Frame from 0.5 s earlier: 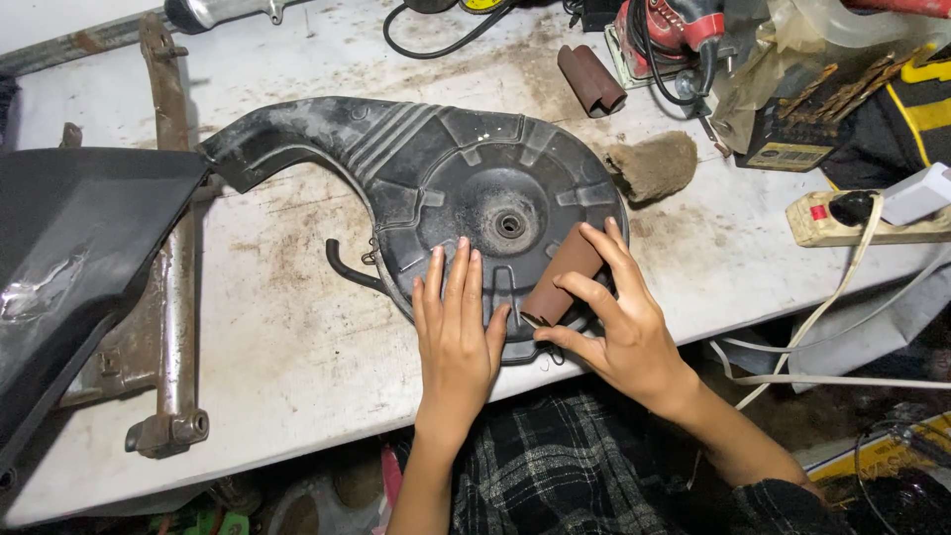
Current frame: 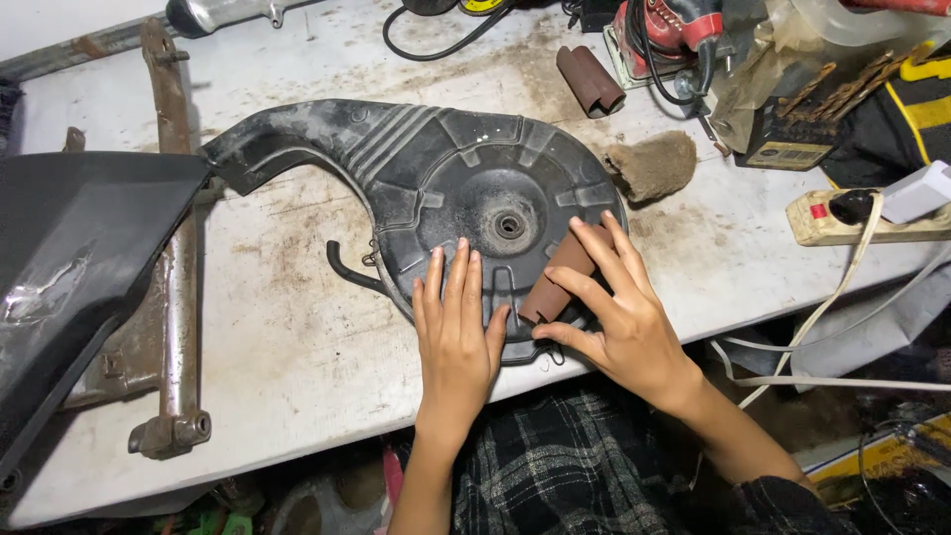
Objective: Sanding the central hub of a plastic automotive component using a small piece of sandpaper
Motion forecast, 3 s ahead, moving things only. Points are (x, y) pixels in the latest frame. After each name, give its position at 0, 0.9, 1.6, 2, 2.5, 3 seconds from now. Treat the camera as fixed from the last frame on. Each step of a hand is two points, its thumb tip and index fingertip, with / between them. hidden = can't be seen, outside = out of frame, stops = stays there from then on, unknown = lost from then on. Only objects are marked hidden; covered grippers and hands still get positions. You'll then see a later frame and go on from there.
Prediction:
rolled brown sandpaper: (563, 275) (554, 285) (583, 248) (585, 251) (587, 250) (553, 295)
right hand: (530, 329)/(544, 272) (527, 341)/(537, 286) (550, 289)/(570, 243) (556, 294)/(563, 240) (555, 292)/(573, 242) (524, 357)/(532, 301)

